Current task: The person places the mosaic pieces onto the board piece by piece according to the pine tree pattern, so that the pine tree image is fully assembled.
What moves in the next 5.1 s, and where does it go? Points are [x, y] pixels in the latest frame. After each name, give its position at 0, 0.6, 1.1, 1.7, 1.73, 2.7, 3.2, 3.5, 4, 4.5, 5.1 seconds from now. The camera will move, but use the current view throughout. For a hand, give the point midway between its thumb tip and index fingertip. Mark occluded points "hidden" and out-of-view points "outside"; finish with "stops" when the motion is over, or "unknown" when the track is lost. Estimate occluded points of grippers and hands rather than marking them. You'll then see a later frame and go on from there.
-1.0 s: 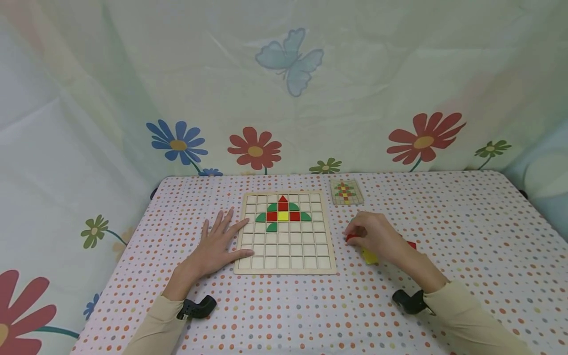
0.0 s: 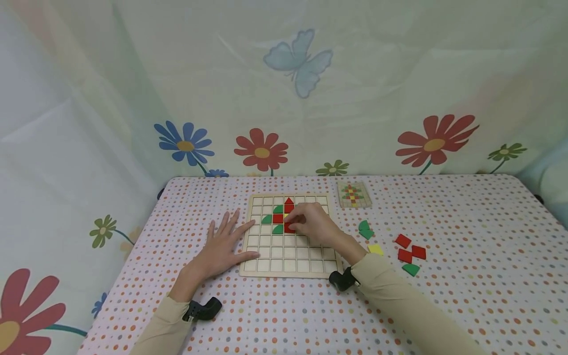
green curved tile: [411, 269] [411, 269] [411, 269] [411, 269] [411, 269] [411, 269] [412, 268] [413, 271] [414, 271] [407, 267] [332, 233]
right hand: [300, 225] [299, 227] [299, 227] [300, 229] [301, 229] [391, 259] [418, 274] [420, 277] [422, 277] [416, 274] [343, 239]

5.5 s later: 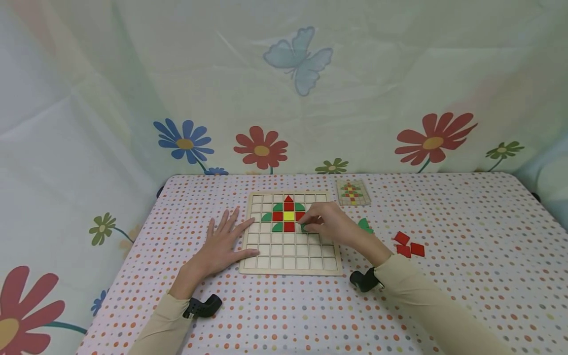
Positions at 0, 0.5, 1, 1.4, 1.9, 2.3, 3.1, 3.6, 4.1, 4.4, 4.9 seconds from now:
green curved tile: [368, 230] [368, 230] [368, 230] [368, 230] [368, 230] [368, 230] [367, 230] [366, 231] [367, 232] [366, 234] [314, 223]
right hand: [316, 228] [310, 226] [310, 225] [309, 226] [309, 225] [311, 227] [354, 232] [374, 237] [376, 237] [375, 238] [325, 223]

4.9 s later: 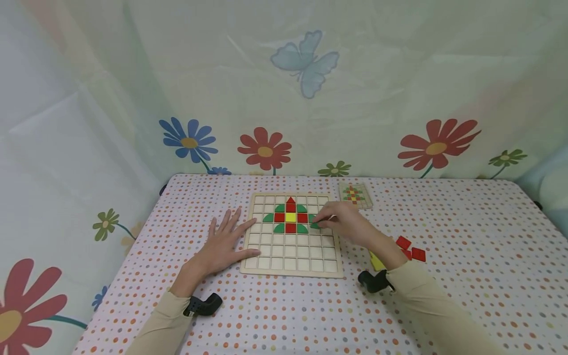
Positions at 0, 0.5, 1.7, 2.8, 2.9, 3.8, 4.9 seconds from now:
green curved tile: [316, 225] [267, 234] [265, 240] stops
red square tile: [407, 253] [407, 253] [407, 253] [407, 253] [407, 253] [406, 255] [366, 239]
right hand: [327, 225] [278, 232] [277, 237] [384, 259] [398, 262] [416, 257] [374, 244]

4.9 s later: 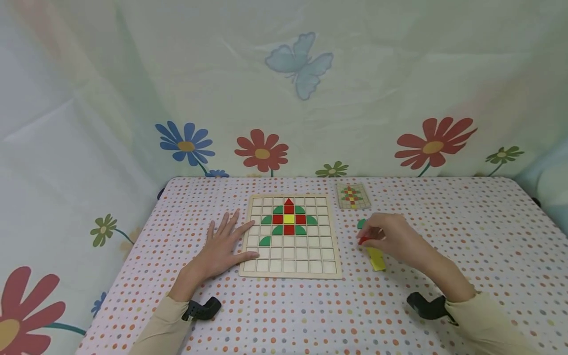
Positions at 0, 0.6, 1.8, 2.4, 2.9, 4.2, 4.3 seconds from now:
red square tile: [364, 240] [279, 238] stops
right hand: [373, 244] [289, 237] [287, 241] [293, 243] [361, 251] [382, 253] [380, 253]

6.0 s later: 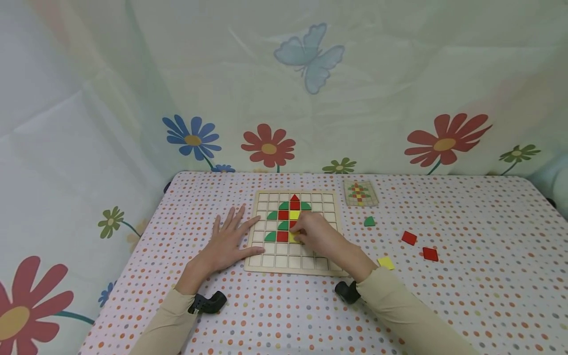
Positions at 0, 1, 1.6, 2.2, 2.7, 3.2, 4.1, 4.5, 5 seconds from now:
red square tile: [430, 254] [430, 254] [431, 253] [428, 250] [429, 250] [404, 241] [308, 235] stops
right hand: [305, 237] [356, 250] [434, 255] [438, 253] [440, 254] [414, 244] [319, 233] stops

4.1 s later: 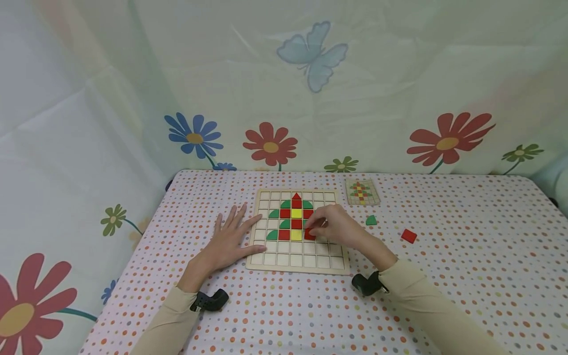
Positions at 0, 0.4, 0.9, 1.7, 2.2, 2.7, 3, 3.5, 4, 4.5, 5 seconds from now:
green curved tile: [372, 221] [372, 221] [372, 221] [372, 221] [372, 221] [373, 221] [375, 221] [356, 222] [322, 232] [321, 236] [321, 237]
right hand: [321, 232] [319, 233] [320, 234] [360, 225] [380, 226] [384, 226] [385, 227] [365, 228] [331, 233] stops

